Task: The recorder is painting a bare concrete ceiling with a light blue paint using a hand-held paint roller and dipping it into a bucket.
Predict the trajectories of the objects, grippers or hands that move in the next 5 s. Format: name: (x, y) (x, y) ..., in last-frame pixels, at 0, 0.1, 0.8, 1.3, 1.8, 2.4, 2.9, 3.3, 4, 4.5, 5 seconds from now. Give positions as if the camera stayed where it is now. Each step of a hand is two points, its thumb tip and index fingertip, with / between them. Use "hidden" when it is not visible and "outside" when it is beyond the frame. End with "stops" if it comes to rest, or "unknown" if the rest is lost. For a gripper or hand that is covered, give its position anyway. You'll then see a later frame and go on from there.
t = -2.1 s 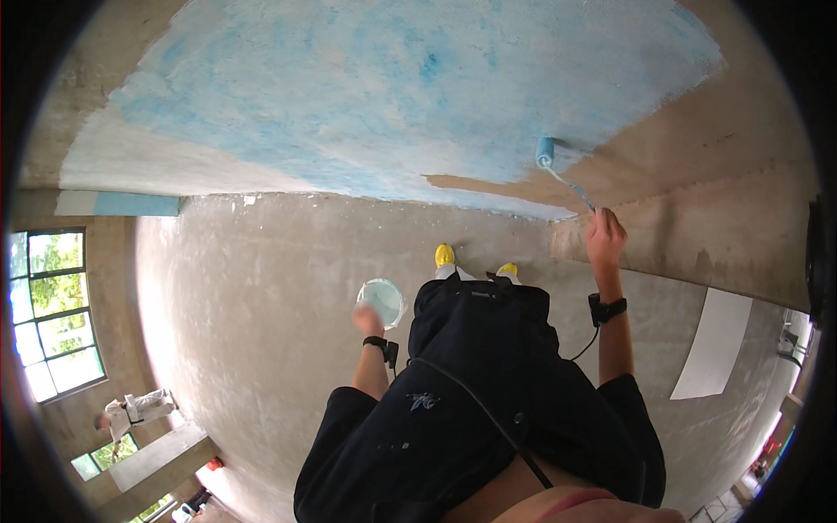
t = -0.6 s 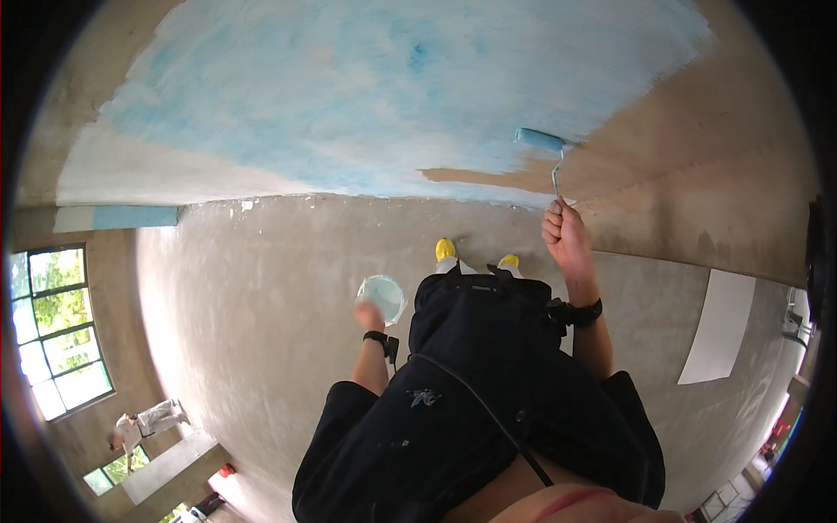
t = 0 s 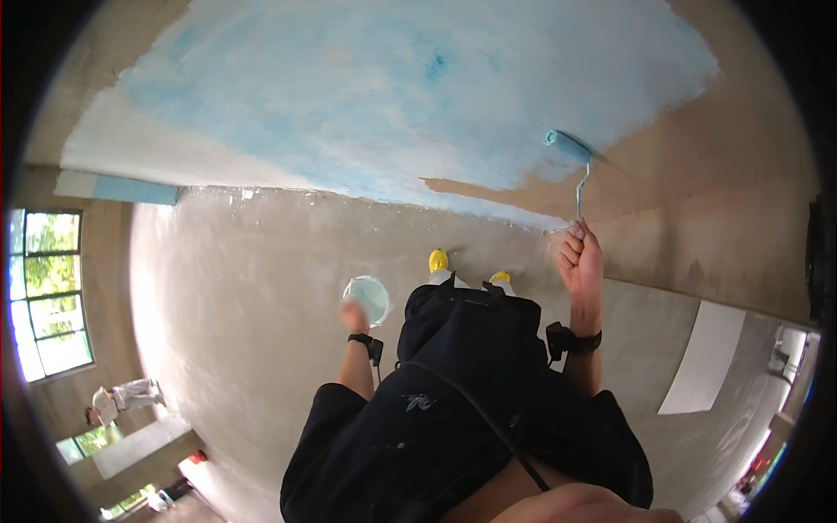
small blue paint roller: (585, 165) (565, 173) (558, 182) (588, 178) (539, 191) (467, 234) (447, 253) (448, 263) (455, 260) (456, 260) (458, 244)
small plastic paint bucket: (366, 301) (368, 300) (369, 296) (372, 290) (370, 285) (391, 247) (418, 264) (422, 269) (427, 266) (429, 265) (431, 258)
left hand: (347, 298)/(354, 299) (348, 296)/(354, 297) (352, 294)/(359, 295) (356, 284)/(362, 289) (355, 276)/(363, 280) (372, 236)/(383, 247) (406, 244)/(411, 256) (419, 247)/(423, 255) (427, 247)/(429, 257) (429, 244)/(431, 255) (422, 235)/(428, 246)
right hand: (569, 215)/(570, 233) (561, 214)/(563, 230) (561, 227)/(562, 245) (570, 232)/(567, 251) (541, 234)/(541, 253) (509, 273)/(520, 291) (486, 278)/(502, 292) (484, 279)/(499, 289) (488, 279)/(493, 287) (487, 279)/(493, 286) (493, 281)/(505, 292)

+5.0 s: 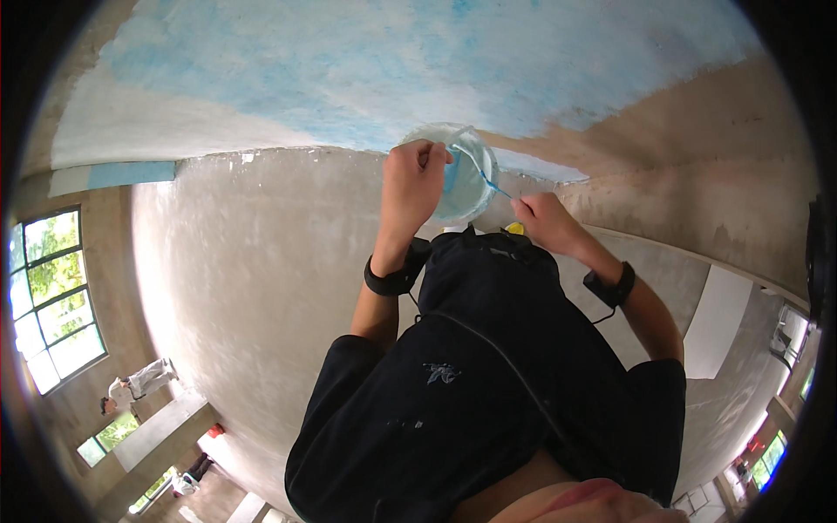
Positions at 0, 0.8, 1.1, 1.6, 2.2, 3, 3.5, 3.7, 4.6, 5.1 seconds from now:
small blue paint roller: (475, 167) (480, 219) (487, 217) (493, 213) (539, 156) (497, 182) (508, 174) stops
small plastic paint bucket: (449, 174) (454, 182) (461, 184) hidden hidden (457, 181) (458, 179) (461, 183) (471, 189) (474, 187)
right hand: (515, 206)/(527, 219) (537, 227)/(547, 230) (537, 234)/(544, 233) (529, 241)/(532, 239) (558, 222)/(556, 244) (528, 239)/(532, 260) (541, 230)/(544, 254) (544, 225)/(542, 249) (537, 229)/(542, 235) (545, 229)/(550, 238)

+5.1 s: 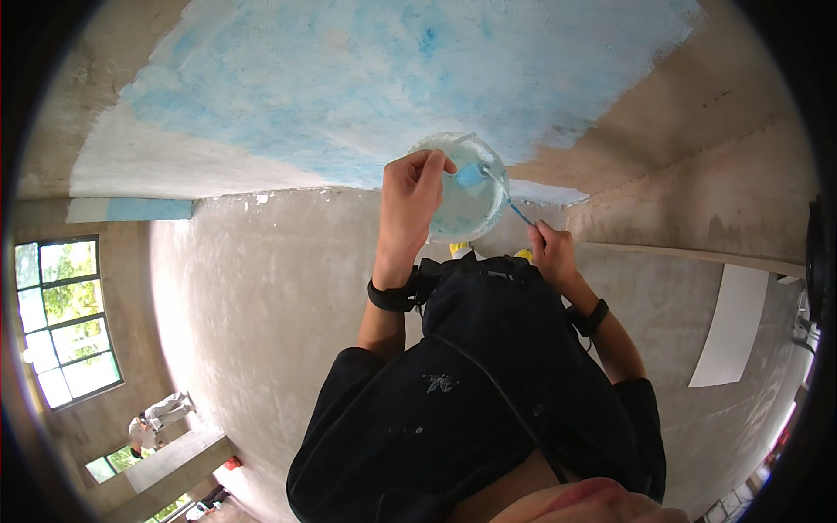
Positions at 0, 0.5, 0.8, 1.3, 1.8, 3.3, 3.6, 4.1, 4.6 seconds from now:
small blue paint roller: (496, 182) (504, 182) (498, 176) (508, 178) (576, 134) (568, 143) (574, 134) (580, 100) (564, 125)
small plastic paint bucket: (454, 187) (456, 186) (456, 184) (458, 186) (452, 179) (386, 280) stops
right hand: (533, 229)/(539, 237) (530, 229)/(536, 237) (532, 226)/(537, 234) (536, 226)/(542, 234) (577, 189)/(569, 209) (573, 186)/(570, 205) (565, 177)/(558, 194) (570, 156)/(560, 175) (559, 170)/(552, 187)

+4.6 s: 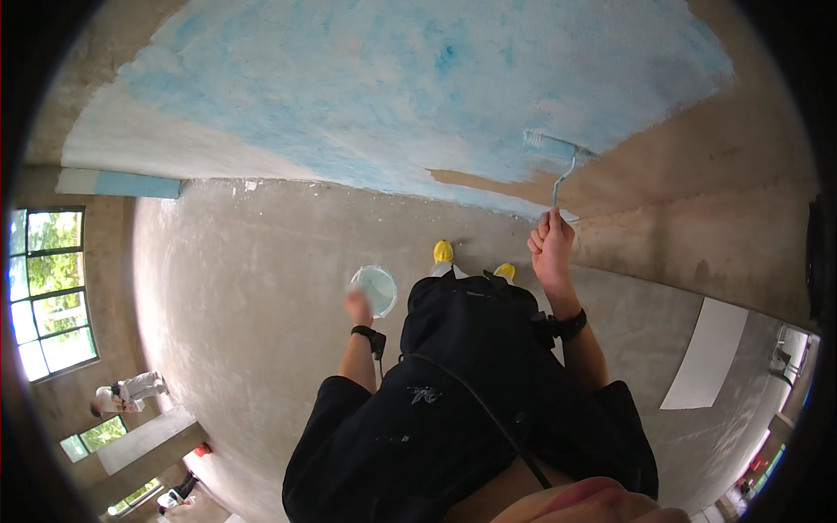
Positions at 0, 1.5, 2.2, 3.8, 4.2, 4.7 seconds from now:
small blue paint roller: (569, 162) (619, 84) (581, 167) (551, 180) (599, 172) (573, 180)
right hand: (556, 207)/(547, 224) (598, 160)/(581, 187) (567, 211)/(557, 228) (541, 211)/(532, 224) (589, 220)/(578, 236) (570, 209)/(566, 219)

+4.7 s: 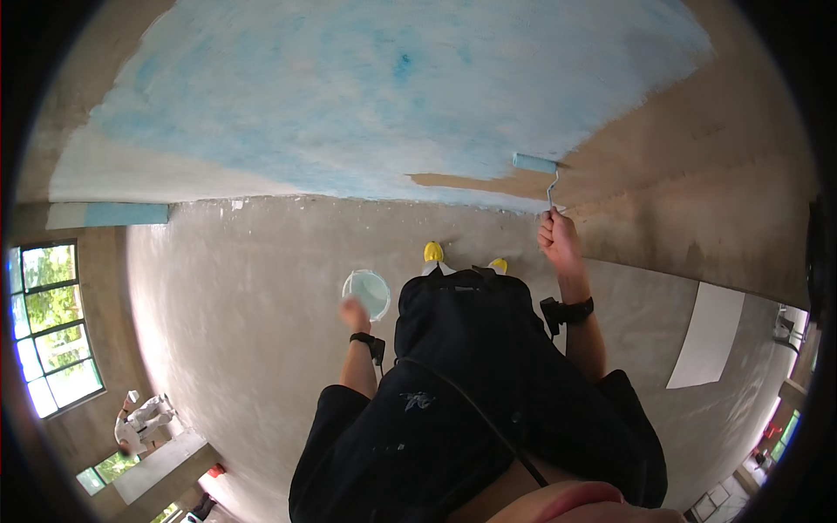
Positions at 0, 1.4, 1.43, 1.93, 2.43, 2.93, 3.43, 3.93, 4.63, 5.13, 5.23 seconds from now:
small blue paint roller: (552, 177) (601, 170) (605, 169) (583, 181) (598, 167) (589, 191) (572, 191) (592, 176) (570, 188) (589, 178) (585, 180)
small plastic paint bucket: (366, 295) (365, 301) (365, 300) (360, 300) (371, 280) (366, 289) (372, 292) (370, 286) (374, 278) (384, 285) (383, 283)
left hand: (350, 297)/(357, 299) (349, 304)/(356, 305) (349, 304)/(356, 305) (342, 302)/(352, 303) (341, 276)/(356, 281) (346, 274)/(362, 281) (339, 277)/(357, 283) (355, 274)/(365, 275) (356, 268)/(366, 268) (363, 268)/(373, 270) (364, 268)/(374, 270)
right hand: (552, 207)/(548, 217) (595, 214)/(588, 222) (598, 214)/(591, 222) (582, 215)/(576, 226) (597, 210)/(590, 223) (584, 213)/(578, 221) (572, 215)/(569, 221) (595, 217)/(590, 226) (569, 218)/(563, 230) (581, 223)/(572, 238) (579, 227)/(570, 243)

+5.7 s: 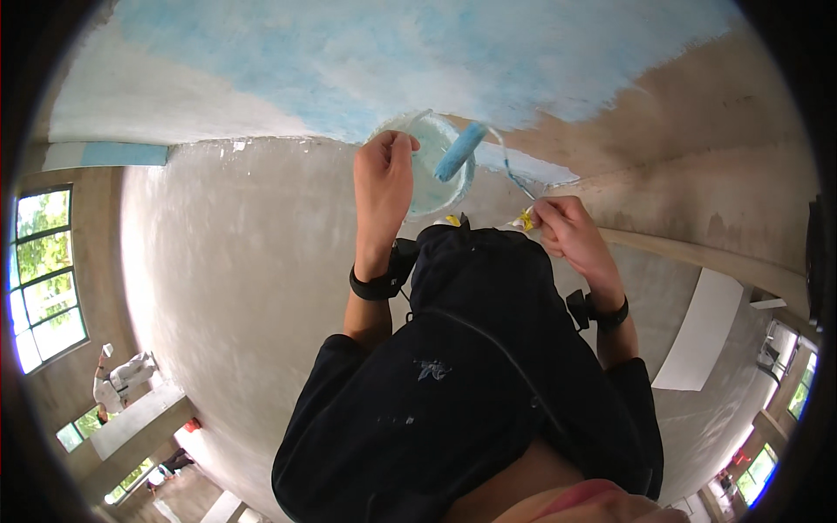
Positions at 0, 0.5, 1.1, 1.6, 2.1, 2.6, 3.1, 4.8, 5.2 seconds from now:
small blue paint roller: (490, 146) (475, 169) (482, 181) (486, 156) (488, 200) (503, 207) (528, 162) (510, 168) (510, 166)
small plastic paint bucket: (421, 163) (453, 170) (453, 175) (441, 157) (447, 163) (460, 164) (470, 156) hidden hidden
left hand: (402, 143)/(414, 153) (446, 148)/(448, 156) (453, 150)/(457, 158) (440, 129)/(443, 141) (435, 119)/(443, 152) (462, 108)/(471, 143) (471, 101)/(477, 141) unknown
right hand: (540, 201)/(543, 224) (513, 191)/(519, 201) (513, 198)/(512, 204) (531, 199)/(535, 217) (550, 254)/(556, 254) (557, 241)/(567, 248) (560, 230)/(561, 236) (554, 233)/(555, 241) (550, 232)/(552, 240)

